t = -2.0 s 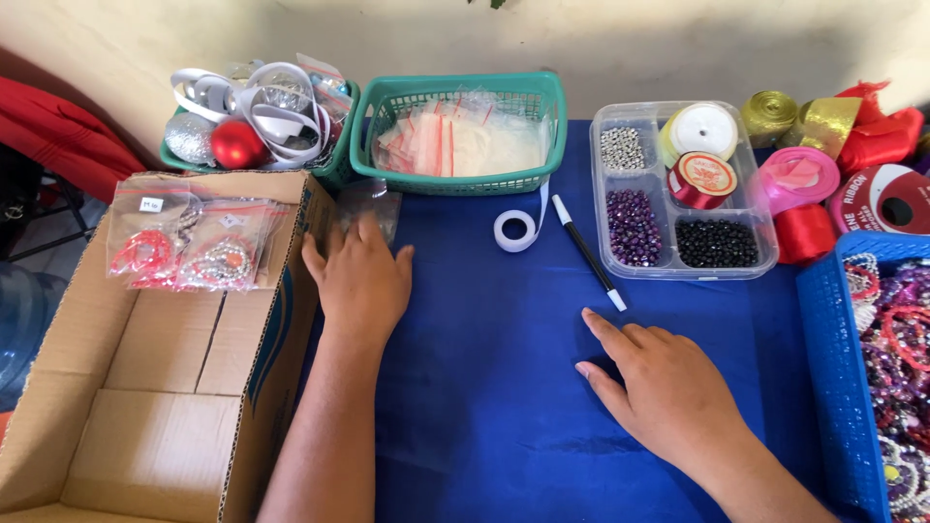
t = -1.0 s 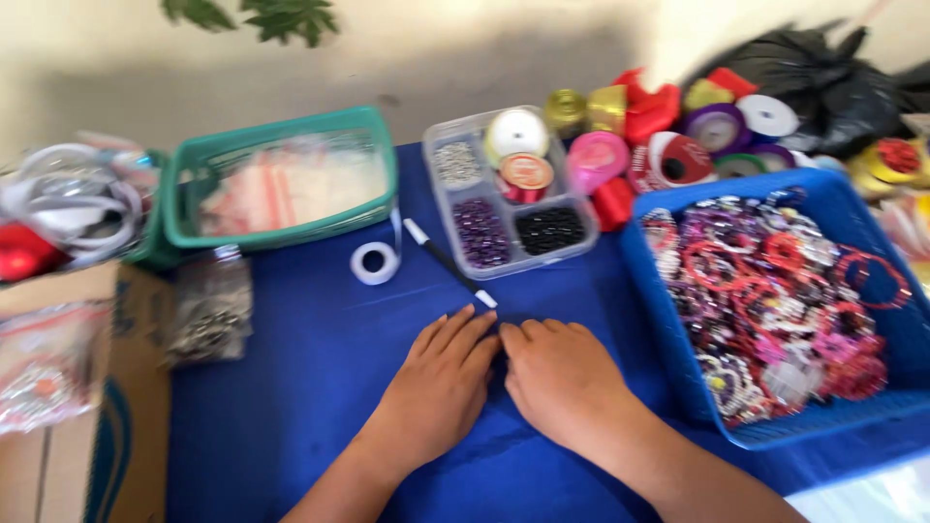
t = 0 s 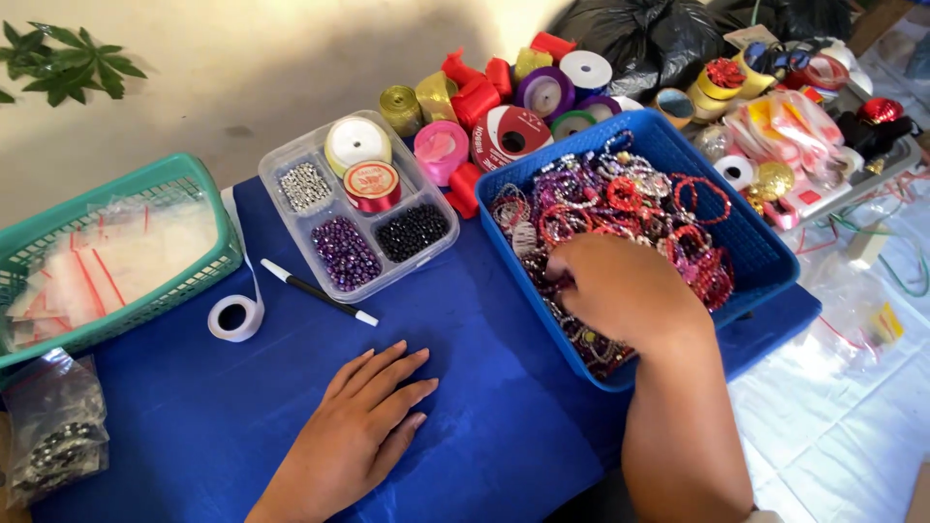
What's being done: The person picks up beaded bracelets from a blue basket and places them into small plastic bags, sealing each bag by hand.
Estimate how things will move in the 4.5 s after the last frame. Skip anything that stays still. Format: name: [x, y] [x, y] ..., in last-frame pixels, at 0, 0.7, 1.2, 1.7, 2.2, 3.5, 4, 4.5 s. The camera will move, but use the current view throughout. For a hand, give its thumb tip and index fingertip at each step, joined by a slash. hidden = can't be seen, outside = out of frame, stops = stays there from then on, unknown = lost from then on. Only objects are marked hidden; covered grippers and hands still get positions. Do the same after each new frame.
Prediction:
purple beaded bracelet: hidden [506, 262] [359, 352] [343, 369] stops
small clear zip bag: hidden hidden hidden hidden hidden hidden [124, 237] [206, 312]
left hand: [419, 423]/[433, 386] [411, 419]/[416, 378] [337, 371]/[334, 361] [323, 360]/[309, 380] [255, 343]/[232, 312] [262, 346]/[236, 322] [268, 349]/[249, 323] [259, 350]/[251, 334]
right hand: [569, 295]/[556, 276] [519, 250]/[518, 240] [365, 351]/[359, 318] [366, 326]/[361, 305] [278, 305]/[259, 291] [140, 269]/[138, 244] [119, 248]/[152, 240] [278, 337]/[270, 322]

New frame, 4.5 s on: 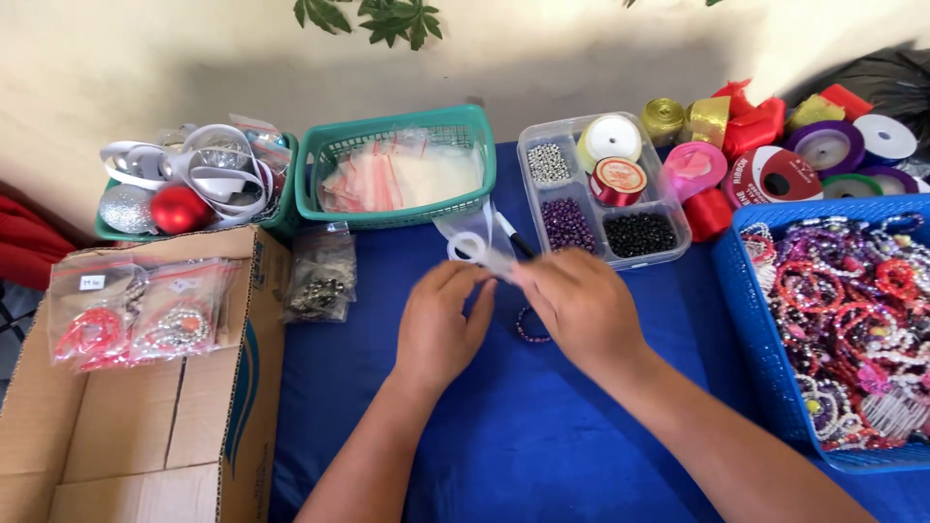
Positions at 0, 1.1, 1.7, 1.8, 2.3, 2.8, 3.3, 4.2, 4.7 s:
small clear zip bag: [477, 241] [515, 279] [521, 279] [520, 278] [528, 299] [527, 309] [521, 319] [501, 326] [506, 332]
left hand: [489, 288]/[488, 272] [528, 311]/[530, 300] [532, 323]/[534, 298] [529, 322]/[533, 295] [520, 322]/[510, 329] [538, 370]/[534, 273] [507, 330]/[504, 317] [526, 374]/[487, 281] [526, 371]/[498, 291]
right hand: [521, 284]/[519, 270] [536, 319]/[535, 305] [535, 323]/[532, 293] [538, 320]/[537, 293] [558, 303]/[551, 287] [534, 339]/[518, 318] [538, 327]/[534, 307] [539, 338]/[544, 288] [539, 343]/[537, 290]

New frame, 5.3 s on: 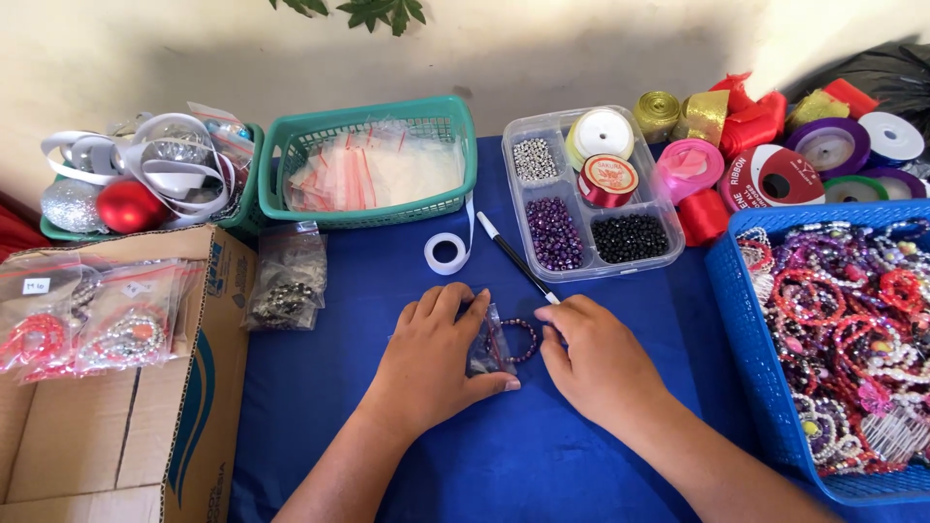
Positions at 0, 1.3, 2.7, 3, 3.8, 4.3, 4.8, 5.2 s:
purple beaded bracelet: [516, 340] [503, 367] [523, 351] [534, 356] [510, 344] [508, 371] [516, 374] [524, 363]
small clear zip bag: [490, 346] [485, 413] [527, 360] [533, 351] [509, 311] [511, 341] [515, 354] [520, 331]
left hand: [515, 390]/[482, 293] [547, 418]/[472, 249] [507, 333]/[495, 289] [517, 344]/[520, 318] [500, 320]/[503, 316] [492, 312]/[502, 307] [494, 316]/[501, 319] [511, 351]/[515, 339]
right hand: [548, 336]/[540, 314] [515, 357]/[505, 296] [528, 314]/[520, 309] [536, 304]/[531, 302] [523, 324]/[517, 312] [517, 335]/[511, 326] [521, 325]/[510, 323] [536, 308]/[532, 301]

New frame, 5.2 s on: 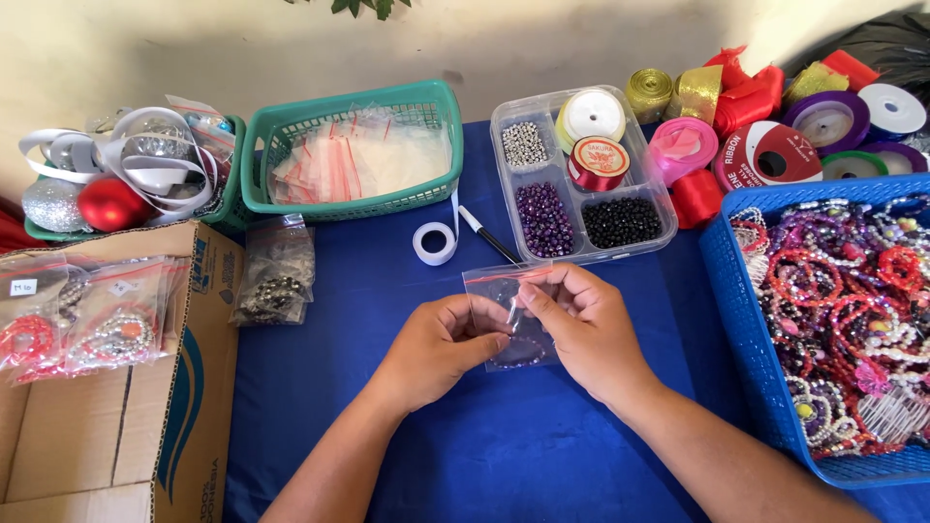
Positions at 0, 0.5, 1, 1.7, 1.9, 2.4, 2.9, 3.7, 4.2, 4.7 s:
purple beaded bracelet: [516, 349] [501, 312] [501, 324] [511, 354] [507, 364] [500, 345] [502, 376] [502, 384] [475, 378] [461, 357]
small clear zip bag: [511, 317] [496, 283] [507, 294] [510, 322] [504, 330] [498, 308] [506, 342] [503, 362] [477, 352] [467, 325]
left hand: [503, 337]/[507, 325] [491, 316]/[494, 292] [484, 308]/[487, 288] [483, 303]/[492, 301] [483, 298]/[491, 287] [494, 323]/[496, 300] [494, 333]/[497, 313] [493, 309]/[500, 306] [466, 301]/[469, 306] [449, 298]/[452, 278]
right hand: [527, 292]/[523, 286] [513, 313]/[502, 308] [510, 326]/[510, 318] [527, 295]/[514, 289] [520, 301]/[510, 293] [506, 332]/[510, 291] [523, 303]/[515, 288] [508, 312]/[507, 309] [503, 314]/[502, 312] [516, 291]/[513, 293]

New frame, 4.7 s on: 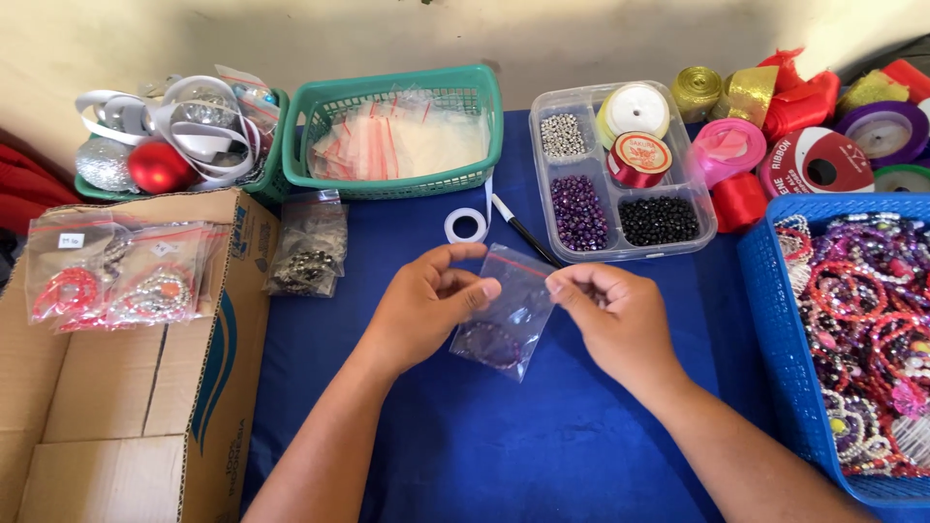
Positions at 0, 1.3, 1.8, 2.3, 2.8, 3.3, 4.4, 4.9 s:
purple beaded bracelet: [493, 344] hidden hidden hidden [312, 258] stops
small clear zip bag: [504, 312] [321, 215] [311, 211] [309, 205] [315, 243] stops
black and silver beaded bracelet: hidden hidden hidden hidden hidden hidden [910, 398] outside
left hand: [485, 285]/[489, 265] [352, 225]/[301, 227] [334, 247]/[319, 233] [358, 228]/[320, 197] [436, 249]/[417, 221] [544, 356]/[531, 335] [638, 447]/[650, 422] [653, 445]/[665, 424]
right hand: [554, 284]/[549, 285] [554, 281]/[544, 266] [554, 283]/[543, 270] [552, 285]/[542, 272] [549, 291]/[540, 274] [546, 308]/[551, 283] [916, 404]/[908, 382] outside

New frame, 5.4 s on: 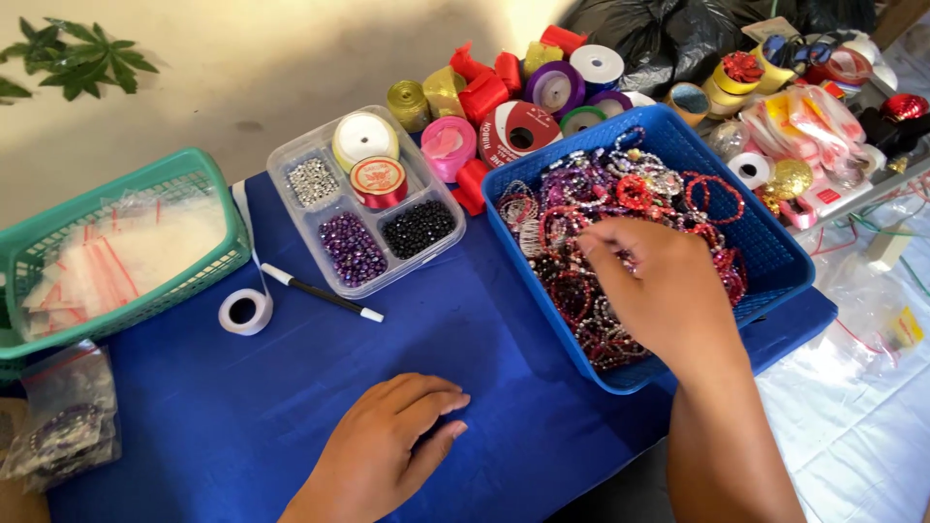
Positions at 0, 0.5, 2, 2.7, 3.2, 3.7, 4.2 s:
black and silver beaded bracelet: [620, 257] [369, 386] [346, 337] [342, 365] [340, 373] [338, 376] hidden
left hand: [461, 434]/[463, 403] [376, 381]/[391, 375] [345, 365]/[340, 331] [332, 365]/[340, 356] [330, 378]/[312, 359] [310, 365]/[313, 357] [123, 337]/[65, 311]
right hand: [588, 244]/[586, 235] [362, 351]/[352, 349] [378, 324]/[354, 330] [350, 370]/[338, 324] [351, 367]/[345, 336] [346, 374]/[339, 350] [184, 347]/[178, 335]

